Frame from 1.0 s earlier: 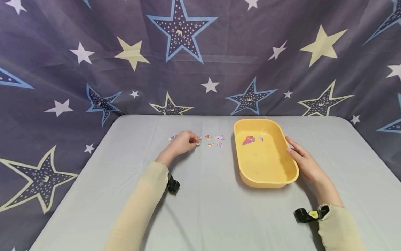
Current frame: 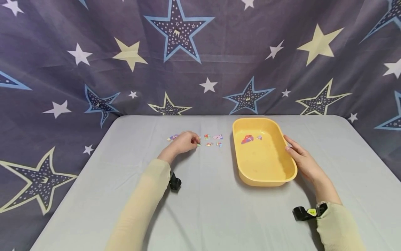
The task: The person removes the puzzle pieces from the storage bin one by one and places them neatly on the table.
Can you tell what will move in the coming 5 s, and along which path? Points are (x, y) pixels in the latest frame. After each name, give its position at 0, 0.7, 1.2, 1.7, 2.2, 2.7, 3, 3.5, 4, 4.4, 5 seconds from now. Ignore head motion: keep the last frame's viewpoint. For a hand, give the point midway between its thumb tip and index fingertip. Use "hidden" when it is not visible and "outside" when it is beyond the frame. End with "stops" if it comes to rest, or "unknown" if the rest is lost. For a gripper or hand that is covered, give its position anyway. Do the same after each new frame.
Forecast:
small purple puzzle piece: (259, 137) (259, 137) (259, 137) (259, 137) hidden hidden hidden hidden (255, 138) (248, 135) (226, 136)
left hand: (194, 144) (218, 132) (243, 131) (255, 134) (258, 141) (253, 143) (253, 144) (254, 147) (251, 141) (244, 138) (222, 137)

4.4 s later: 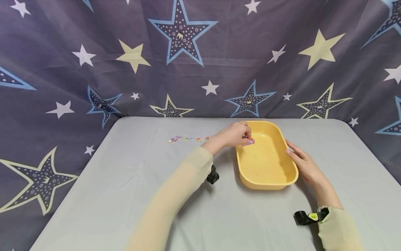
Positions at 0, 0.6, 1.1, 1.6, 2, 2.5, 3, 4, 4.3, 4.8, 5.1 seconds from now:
small purple puzzle piece: (250, 138) (228, 139) (209, 143) (193, 145) hidden hidden hidden (189, 148) stops
left hand: (245, 140) (223, 139) (205, 141) (190, 144) (187, 146) (187, 147) (197, 138) (237, 139) (242, 139) (247, 141) (246, 145)

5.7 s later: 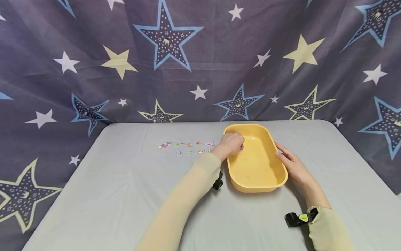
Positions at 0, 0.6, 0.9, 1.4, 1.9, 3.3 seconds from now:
large red and purple puzzle piece: (241, 147) (244, 142) (243, 140) (237, 135) (217, 135) (169, 150)
left hand: (235, 146) (240, 142) (240, 140) (233, 135) (215, 135) (167, 149)

